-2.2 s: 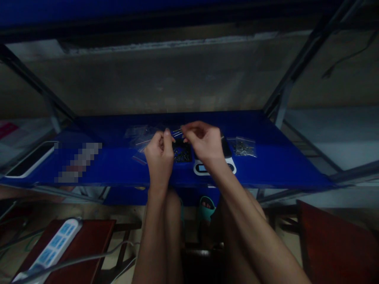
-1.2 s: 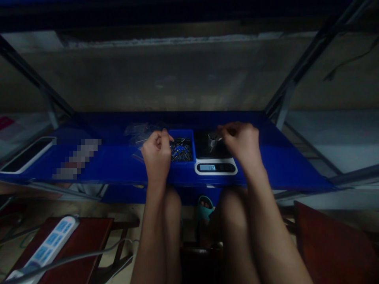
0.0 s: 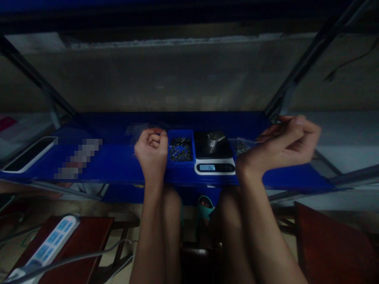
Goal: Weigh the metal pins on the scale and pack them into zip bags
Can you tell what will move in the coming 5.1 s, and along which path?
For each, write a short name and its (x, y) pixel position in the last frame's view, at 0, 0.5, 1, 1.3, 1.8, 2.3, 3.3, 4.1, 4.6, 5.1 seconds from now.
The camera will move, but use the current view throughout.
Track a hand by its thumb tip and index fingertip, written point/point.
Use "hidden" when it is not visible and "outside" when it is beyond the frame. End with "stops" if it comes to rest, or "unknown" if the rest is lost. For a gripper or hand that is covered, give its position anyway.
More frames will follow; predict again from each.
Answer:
clear zip bag: hidden hidden hidden hidden hidden (145, 145) (141, 130) (185, 138) (187, 138) (192, 137)
left hand: (164, 133)/(163, 134) (166, 134)/(165, 135) (164, 134)/(163, 135) (164, 134)/(162, 135) (166, 137)/(165, 136) (147, 148)/(138, 143) (139, 134)/(138, 138) (178, 135)/(180, 136) (181, 135)/(181, 138) (186, 138)/(188, 137)
right hand: (302, 121)/(281, 109) (224, 131)/(220, 129) (219, 125)/(217, 128) (198, 127)/(196, 130) (268, 115)/(252, 118) (245, 120)/(239, 126) (194, 128)/(191, 136) (196, 123)/(195, 124) (196, 127)/(196, 122) (197, 131)/(197, 124)

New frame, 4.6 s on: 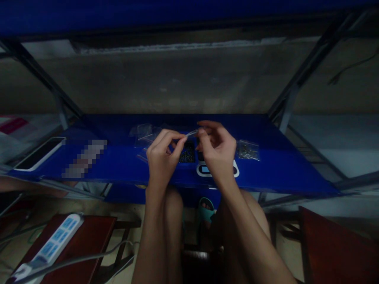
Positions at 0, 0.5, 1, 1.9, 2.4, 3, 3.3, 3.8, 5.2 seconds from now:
small clear plastic cup: (215, 144) (215, 144) (215, 144) (215, 144) (215, 144) (215, 144) (215, 144) (215, 142) (213, 128)
clear zip bag: (191, 140) (195, 139) (195, 140) (193, 141) (197, 141) (187, 148) (184, 144) stops
bunch of metal pins: (218, 142) (218, 142) (218, 142) (218, 142) (218, 142) (218, 142) (218, 142) (220, 142) (183, 157)
left hand: (185, 137)/(185, 140) (190, 140)/(191, 139) (194, 144)/(196, 135) (187, 140)/(185, 145) (201, 156)/(201, 129) (201, 156)/(193, 137) (197, 151)/(189, 132) (197, 150)/(190, 133) (192, 140)/(187, 127)
right hand: (199, 129)/(199, 125) (200, 134)/(201, 126) (198, 133)/(204, 120) (193, 141)/(198, 116) (193, 141)/(199, 119) (193, 146)/(190, 128) (232, 124)/(229, 124) (209, 143)/(214, 137) (222, 125)/(220, 113)

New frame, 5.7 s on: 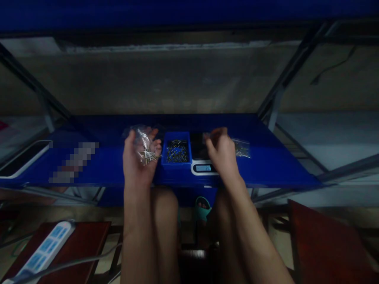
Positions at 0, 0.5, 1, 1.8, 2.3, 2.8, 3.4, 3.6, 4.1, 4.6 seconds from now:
clear zip bag: (144, 146) (182, 145) (188, 146) (188, 145) (188, 146) (189, 149) (248, 132) (249, 141) (250, 146) (250, 153)
bunch of metal pins: (146, 156) (181, 148) (185, 156) (186, 155) (185, 155) (187, 156) (241, 145) (246, 149) (247, 150) (247, 152)
left hand: (135, 127)/(150, 130) (180, 134)/(184, 137) (184, 134)/(179, 140) (185, 133)/(181, 138) (186, 135)/(181, 138) (189, 136)/(182, 140) (142, 127)/(152, 133) (147, 129)/(154, 136) (148, 137)/(154, 139) (152, 153)/(144, 147)
right hand: (206, 136)/(210, 135) (193, 137)/(193, 136) (196, 135)/(194, 141) (196, 129)/(197, 136) (194, 133)/(193, 138) (190, 135)/(190, 139) (270, 121)/(259, 128) (265, 130)/(262, 131) (239, 125)/(230, 123) (173, 155)/(170, 146)

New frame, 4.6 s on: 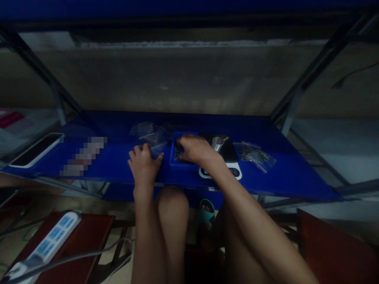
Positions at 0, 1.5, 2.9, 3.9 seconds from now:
bunch of metal pins: (179, 151) (191, 146) (221, 137) (223, 138)
left hand: (160, 152)/(152, 146) (195, 152)/(191, 135) (189, 143)/(189, 140) (189, 143)/(190, 140)
right hand: (180, 156)/(178, 146) (192, 142)/(190, 138) (226, 141)/(220, 135) (227, 141)/(221, 136)

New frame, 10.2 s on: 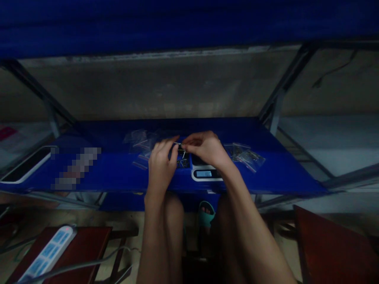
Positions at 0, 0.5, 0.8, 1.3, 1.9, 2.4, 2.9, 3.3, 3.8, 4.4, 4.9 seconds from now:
bunch of metal pins: (183, 150) (181, 146) (180, 146) (180, 146) (184, 147) (206, 135) (210, 141) (210, 146) stops
single metal pin: hidden hidden hidden hidden hidden (180, 139) (181, 140) (182, 142) (191, 145) (208, 141) hidden
left hand: (176, 145)/(179, 138) (181, 145)/(182, 144) (181, 145)/(178, 146) (182, 147)/(176, 148) (187, 146)/(183, 149) (183, 142)/(184, 142) (182, 145)/(182, 143) (184, 147)/(183, 140) (194, 149)/(189, 132) (164, 143)/(166, 143) (151, 142)/(149, 143)
right hand: (182, 147)/(181, 145) (183, 143)/(181, 140) (180, 144)/(178, 140) (181, 143)/(179, 140) (183, 143)/(184, 138) (211, 129)/(209, 127) (214, 139)/(207, 136) (212, 135)/(207, 134) (190, 143)/(192, 144) (212, 137)/(210, 138) (286, 126)/(267, 118)

